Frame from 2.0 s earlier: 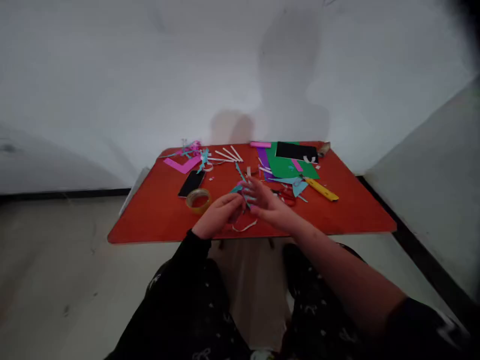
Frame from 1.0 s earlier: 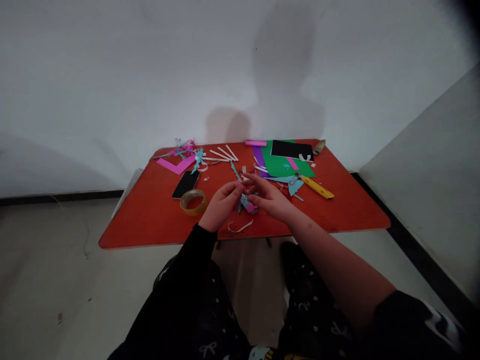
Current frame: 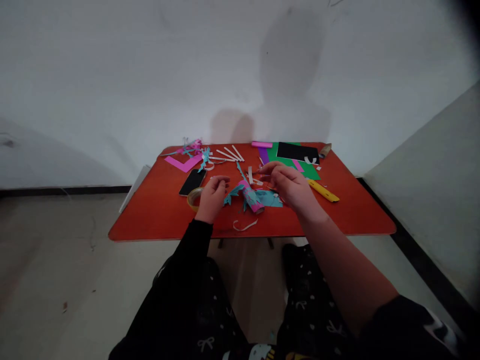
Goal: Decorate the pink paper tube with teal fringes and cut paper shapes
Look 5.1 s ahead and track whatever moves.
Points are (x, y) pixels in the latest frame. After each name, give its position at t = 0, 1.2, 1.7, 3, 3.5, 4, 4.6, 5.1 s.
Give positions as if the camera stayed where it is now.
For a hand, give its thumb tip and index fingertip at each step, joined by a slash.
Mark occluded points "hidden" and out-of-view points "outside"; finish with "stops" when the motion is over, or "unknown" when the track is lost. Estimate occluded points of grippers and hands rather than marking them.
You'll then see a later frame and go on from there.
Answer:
pink paper tube with teal fringe: (251, 198) (250, 196) (259, 191) (260, 196) (263, 192) (261, 192) (254, 189) (252, 191)
left hand: (225, 182)/(229, 181) (239, 178)/(239, 183) (246, 177)/(243, 180) (248, 200)/(249, 203) (251, 200)/(251, 203) (250, 200)/(251, 203) (247, 199)/(246, 201) (246, 199)/(245, 200)
right hand: (271, 172)/(273, 187) (265, 211)/(263, 210) (273, 200)/(270, 201) (266, 174)/(261, 169) (265, 153)/(252, 145) (274, 187)/(274, 184) (277, 184)/(277, 186) (263, 195)/(265, 196)

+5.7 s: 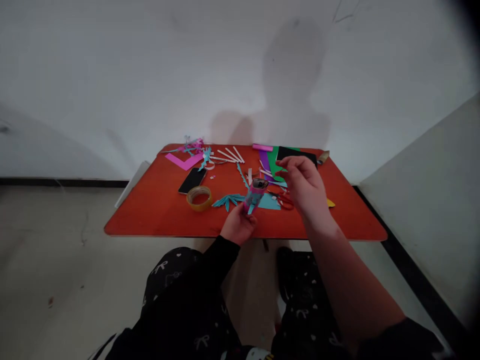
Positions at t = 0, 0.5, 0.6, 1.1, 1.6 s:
pink paper tube with teal fringe: (254, 196) (260, 198) (259, 198) (266, 194) (284, 185)
left hand: (246, 203)/(246, 205) (250, 204)/(250, 206) (250, 204)/(250, 206) (251, 202)/(256, 203) (257, 204)/(255, 203)
right hand: (288, 167)/(288, 171) (270, 160)/(273, 165) (269, 163)/(272, 167) (283, 161)/(283, 166) (304, 156)/(305, 159)

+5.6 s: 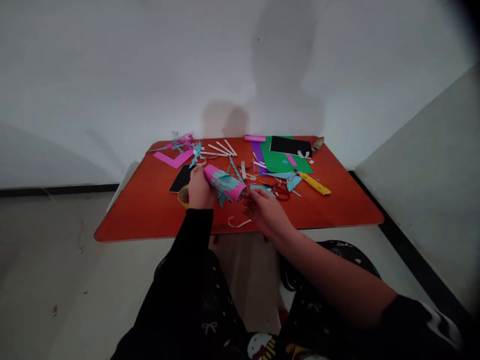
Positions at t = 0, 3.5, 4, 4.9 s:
pink paper tube with teal fringe: (225, 184) (236, 180) (236, 180) (243, 182)
right hand: (250, 190)/(252, 194) (247, 197)/(244, 196) (243, 200)/(239, 199) (255, 202)/(255, 204)

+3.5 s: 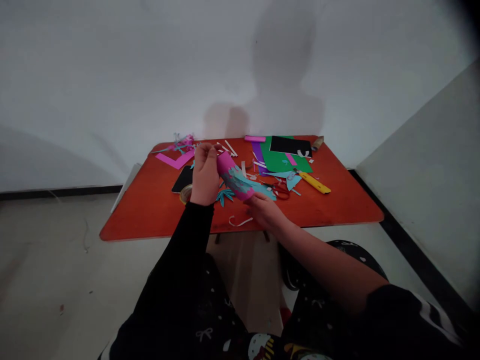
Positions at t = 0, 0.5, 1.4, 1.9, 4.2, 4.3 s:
pink paper tube with teal fringe: (236, 179) (237, 179) (242, 183) (254, 183) (251, 188) (254, 184)
left hand: (215, 146)/(214, 151) (225, 130)/(223, 134) (227, 139)/(227, 138) (228, 157)/(228, 157) (221, 188)/(223, 187) (221, 189)/(222, 187)
right hand: (246, 196)/(244, 196) (243, 199)/(239, 198) (255, 201)/(255, 202) (273, 191)/(270, 195) (256, 197)/(254, 198) (259, 194)/(258, 196)

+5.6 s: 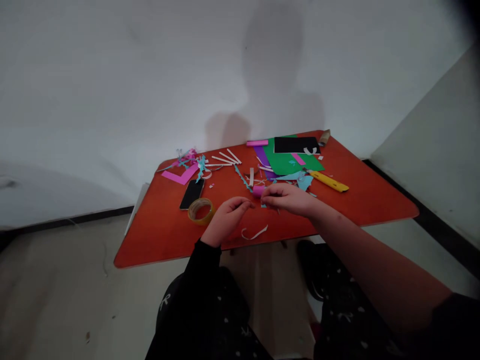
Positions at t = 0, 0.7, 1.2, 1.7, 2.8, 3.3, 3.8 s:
left hand: (251, 204)/(253, 208) (216, 193)/(216, 196) (216, 180)/(218, 180) (229, 186)/(233, 182) (199, 168)/(198, 171) (126, 181)/(123, 189) (150, 183)/(145, 193)
right hand: (261, 201)/(263, 205) (252, 197)/(258, 199) (243, 197)/(244, 203) (240, 191)/(242, 197) (242, 193)/(241, 196) (251, 187)/(251, 190) (284, 159)/(291, 163)

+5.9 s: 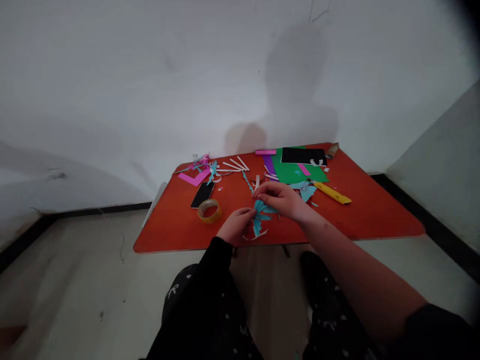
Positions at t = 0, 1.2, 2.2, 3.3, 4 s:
teal paper leaf fan: (261, 213) (265, 216) (268, 216) (272, 217) (250, 203)
left hand: (259, 210)/(258, 216) (262, 211)/(259, 215) (263, 212)/(259, 213) (272, 213)/(272, 219) (250, 200)/(250, 203)
right hand: (256, 197)/(256, 198) (250, 194)/(251, 196) (253, 194)/(255, 195) (255, 202)/(254, 205) (277, 187)/(273, 189)

